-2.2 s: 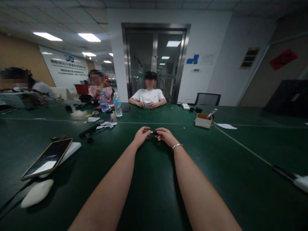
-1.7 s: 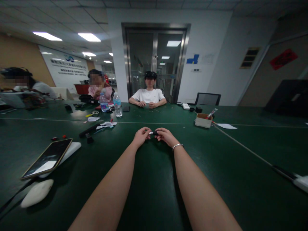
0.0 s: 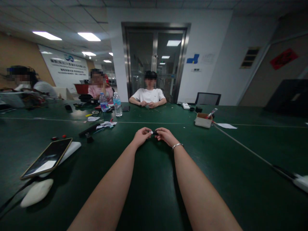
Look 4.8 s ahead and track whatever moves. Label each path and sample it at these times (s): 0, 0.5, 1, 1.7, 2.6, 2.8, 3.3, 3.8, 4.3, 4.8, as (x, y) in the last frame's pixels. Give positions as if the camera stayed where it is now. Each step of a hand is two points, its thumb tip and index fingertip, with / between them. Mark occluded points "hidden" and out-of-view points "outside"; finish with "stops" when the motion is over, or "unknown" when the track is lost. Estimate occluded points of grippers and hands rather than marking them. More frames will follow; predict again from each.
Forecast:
right hand: (157, 132)/(156, 130) (156, 133)/(156, 131) (155, 133)/(155, 131) (156, 131)/(156, 132) (155, 133)/(154, 130) (155, 134)/(154, 131) (153, 140)/(153, 136) (152, 139)/(152, 137) (148, 138)/(152, 137) (150, 138)/(152, 136)

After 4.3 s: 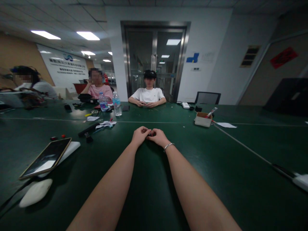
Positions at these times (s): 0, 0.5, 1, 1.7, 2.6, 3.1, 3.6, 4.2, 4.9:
small black plastic cube part: (151, 133) (152, 133) (151, 134) (152, 133) (150, 135) (156, 135) (180, 138) (221, 142) (221, 142)
small silver metal piece: hidden (150, 131) (150, 131) (150, 131) (146, 132) (143, 132) (148, 133) hidden hidden
left hand: (151, 130)/(149, 131) (150, 131)/(151, 129) (151, 131)/(149, 130) (151, 131)/(151, 129) (149, 129)/(147, 136) (144, 127)/(145, 133) (149, 129)/(148, 134) (148, 131)/(145, 130) (113, 131)/(114, 128)
right hand: (148, 138)/(151, 136) (149, 137)/(152, 136) (149, 137)/(151, 136) (149, 137)/(152, 136) (148, 138)/(149, 135) (158, 133)/(159, 130) unknown

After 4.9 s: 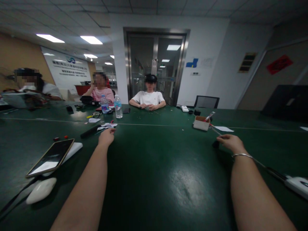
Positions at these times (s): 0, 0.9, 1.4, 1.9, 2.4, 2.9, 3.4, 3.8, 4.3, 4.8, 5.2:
left hand: (115, 133)/(116, 130) (154, 136)/(152, 131) (150, 134)/(150, 131) (151, 134)/(151, 131) (151, 135)/(151, 133) (151, 132)/(150, 138) (150, 131)/(148, 140) (149, 131)/(148, 140) (149, 131)/(148, 139) (150, 134)/(150, 134) (149, 131)/(150, 132)
right hand: (218, 138)/(219, 139) (216, 137)/(228, 133) (150, 143)/(151, 138) (154, 133)/(155, 135) (155, 131)/(155, 137) (154, 132)/(155, 137) (153, 134)/(154, 137) (153, 135)/(153, 135) (153, 135)/(153, 134) (154, 132)/(155, 136) (153, 133)/(154, 137)

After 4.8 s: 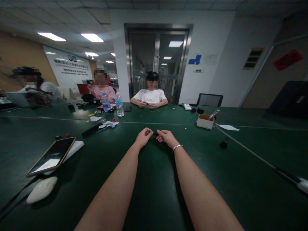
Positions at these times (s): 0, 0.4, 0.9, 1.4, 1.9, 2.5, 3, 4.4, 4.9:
right hand: (156, 130)/(158, 135) (156, 131)/(157, 135) (155, 132)/(156, 135) (155, 132)/(156, 135) (155, 132)/(156, 135) (155, 132)/(156, 135) (155, 132)/(156, 135) (155, 133)/(156, 128) (155, 132)/(155, 130)

